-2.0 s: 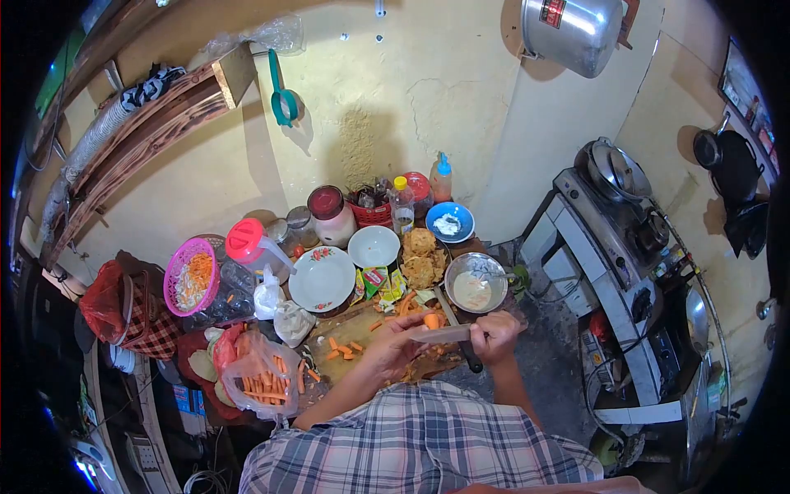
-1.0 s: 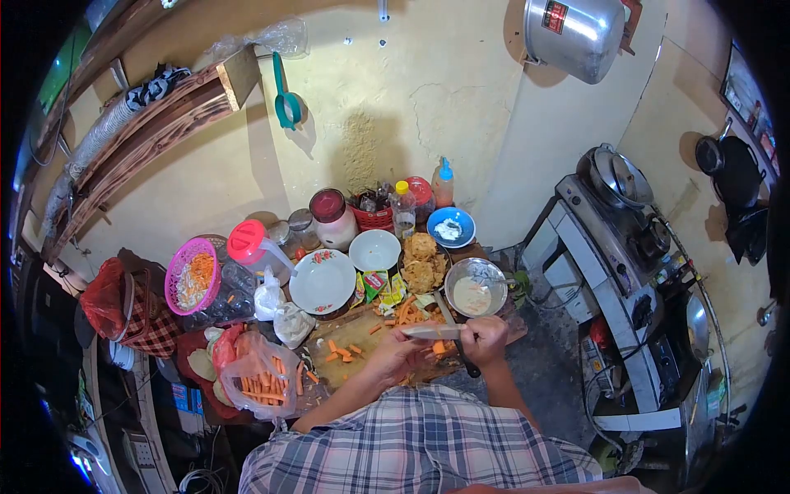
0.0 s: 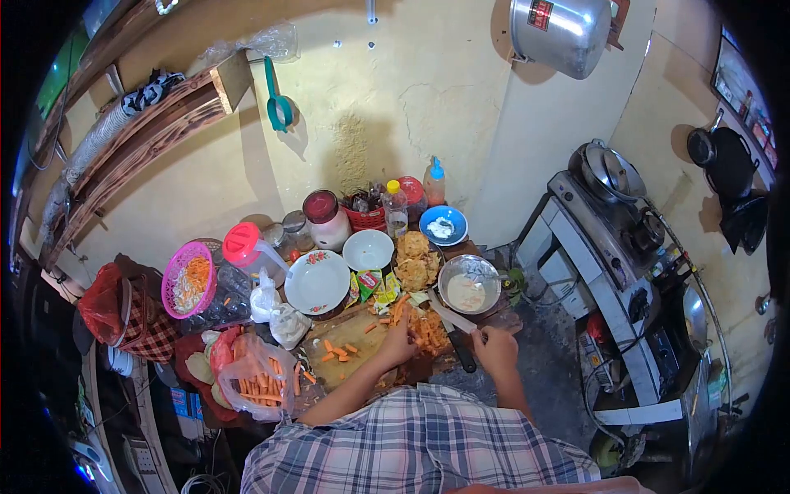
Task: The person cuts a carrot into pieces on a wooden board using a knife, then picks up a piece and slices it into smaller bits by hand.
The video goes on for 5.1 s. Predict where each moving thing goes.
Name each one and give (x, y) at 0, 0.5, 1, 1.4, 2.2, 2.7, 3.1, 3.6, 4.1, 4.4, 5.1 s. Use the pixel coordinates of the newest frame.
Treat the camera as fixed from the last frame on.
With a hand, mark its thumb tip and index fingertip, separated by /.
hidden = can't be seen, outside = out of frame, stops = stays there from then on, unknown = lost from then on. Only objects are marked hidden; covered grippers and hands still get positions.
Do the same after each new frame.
kitchen knife with steel blade: (459, 321) (446, 319) (464, 293) (461, 293) (436, 303) (429, 310) (379, 360) (349, 366) (340, 361) (361, 361) (363, 357)
peeled carrot piece: (422, 329) (418, 323) (422, 331) (414, 334) (364, 349) (337, 370) (326, 375) (297, 394) (298, 400) (309, 380) (343, 351)
left hand: (417, 345)/(405, 304) (423, 328)/(399, 290) (426, 337)/(403, 301) (417, 341)/(404, 309) (372, 356)/(368, 343) (343, 375)/(335, 363) (332, 380)/(325, 369) (304, 399)/(296, 389) (303, 404)/(295, 395) (316, 385)/(309, 377) (348, 355)/(344, 349)
right hand: (474, 332)/(482, 336) (454, 339)/(459, 350) (434, 330)/(452, 331) (430, 328)/(447, 329) (438, 321)/(441, 319) (423, 330)/(431, 328) (389, 371)/(397, 370) (355, 381)/(363, 381) (348, 375)/(355, 376) (363, 374)/(371, 377) (368, 369)/(375, 372)

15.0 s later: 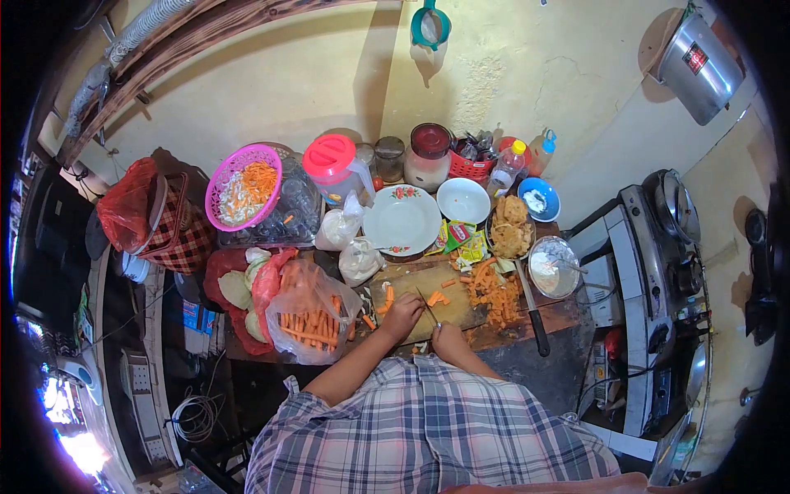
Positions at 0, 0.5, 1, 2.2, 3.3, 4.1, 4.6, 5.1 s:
kitchen knife with steel blade: (432, 312) (432, 313) (431, 318) (461, 321) (483, 320) (473, 325) (482, 334) (510, 325)
short carrot stick: hidden hidden hidden hidden hidden (449, 307) (461, 319) (498, 308)
left hand: (422, 309)/(421, 306) (424, 309)/(422, 306) (423, 312)/(421, 309) (441, 312)/(442, 303) (456, 289)/(453, 285) (445, 316)/(454, 299) (455, 323)/(462, 312) (493, 310)/(497, 303)
right hand: (435, 327)/(440, 332) (437, 327)/(441, 333) (434, 332)/(438, 339) (462, 339)/(467, 341) (480, 333)/(483, 338) (500, 319)/(504, 328) (512, 323)/(517, 332) (535, 315)/(537, 324)

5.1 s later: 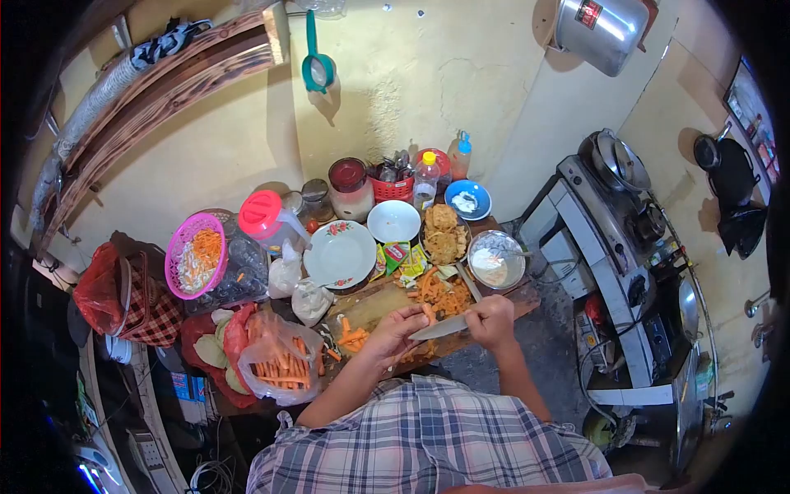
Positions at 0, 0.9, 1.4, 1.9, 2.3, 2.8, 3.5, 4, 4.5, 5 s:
kitchen knife with steel blade: (447, 326) (479, 322) (497, 308) (484, 305) (475, 296) (475, 291) (478, 300) (483, 306) stops
short carrot stick: (428, 314) (471, 308) (485, 302) (477, 293) (470, 287) (469, 288) (461, 287) (462, 287) (466, 290) (468, 292)
left hand: (423, 316)/(427, 309) (470, 311)/(470, 310) (483, 308)/(485, 304) (473, 296)/(474, 290) (467, 292)/(470, 287) (465, 291)/(469, 288) (459, 291)/(455, 274) (460, 292)/(457, 275) stops
right hand: (468, 311)/(474, 319) (499, 305)/(501, 312) (514, 297)/(515, 304) (506, 288)/(508, 296) (495, 282)/(499, 290) (494, 278)/(498, 288) (500, 283)/(503, 291) (505, 288)/(509, 296) (507, 288)/(512, 296) (511, 290)/(516, 299)

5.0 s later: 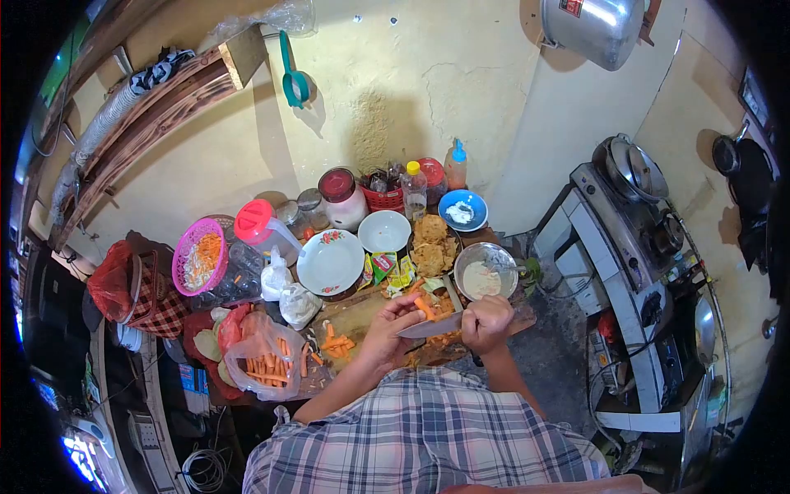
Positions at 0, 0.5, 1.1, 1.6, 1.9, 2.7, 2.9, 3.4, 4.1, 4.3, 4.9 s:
kitchen knife with steel blade: (438, 326) (441, 326) (432, 332) (437, 330) (437, 330) (444, 329) (440, 331) (432, 329) (438, 308) (448, 299) (439, 312)
short carrot stick: (425, 309) (421, 311) (419, 316) (425, 318) (427, 318) (425, 321) (427, 321) (428, 321) (428, 326) (414, 314) (405, 299)
left hand: (419, 311)/(417, 296) (417, 313)/(415, 298) (414, 317)/(413, 301) (418, 323)/(422, 306) (421, 323)/(426, 307) (420, 328)/(426, 307) (422, 329)/(427, 308) (421, 330)/(427, 311) (421, 327)/(424, 311) (408, 317)/(409, 299) (403, 310)/(405, 294)

